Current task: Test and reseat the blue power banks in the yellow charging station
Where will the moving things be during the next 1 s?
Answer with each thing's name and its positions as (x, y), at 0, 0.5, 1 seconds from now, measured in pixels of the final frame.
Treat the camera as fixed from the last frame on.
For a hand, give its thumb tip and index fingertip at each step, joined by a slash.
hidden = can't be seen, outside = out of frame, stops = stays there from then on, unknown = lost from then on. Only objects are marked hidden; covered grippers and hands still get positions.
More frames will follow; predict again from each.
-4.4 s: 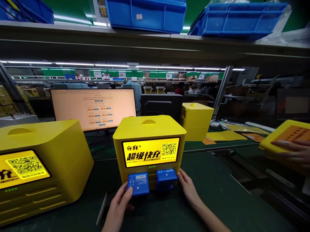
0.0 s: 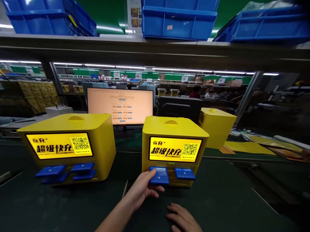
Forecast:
blue power bank: (159, 175) (44, 221) (53, 192)
blue power bank: (185, 173) (183, 177) (100, 216)
left hand: (156, 172)/(159, 181) outside (54, 193)/(50, 193)
right hand: (173, 228)/(167, 218) (188, 180)/(184, 181) outside/(97, 226)

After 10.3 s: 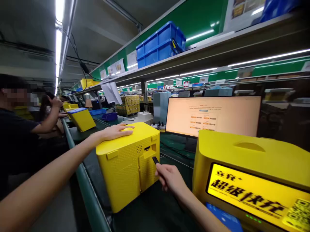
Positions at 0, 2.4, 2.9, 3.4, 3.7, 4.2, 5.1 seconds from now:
yellow charging station: (252, 184) (252, 184) (294, 203) outside outside outside outside
yellow charging station: (130, 162) (187, 155) stops

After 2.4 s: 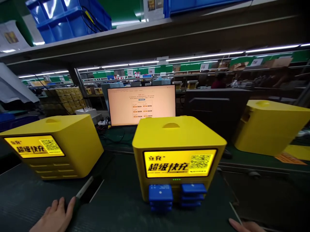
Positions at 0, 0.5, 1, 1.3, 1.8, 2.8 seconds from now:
blue power bank: (160, 205) (160, 205) (160, 205) (160, 205) (176, 189) (180, 187)
blue power bank: (192, 201) (192, 201) (192, 201) (192, 201) (209, 194) (212, 192)
yellow charging station: (177, 158) (193, 157) (208, 156) (200, 154) (196, 156) (204, 154)

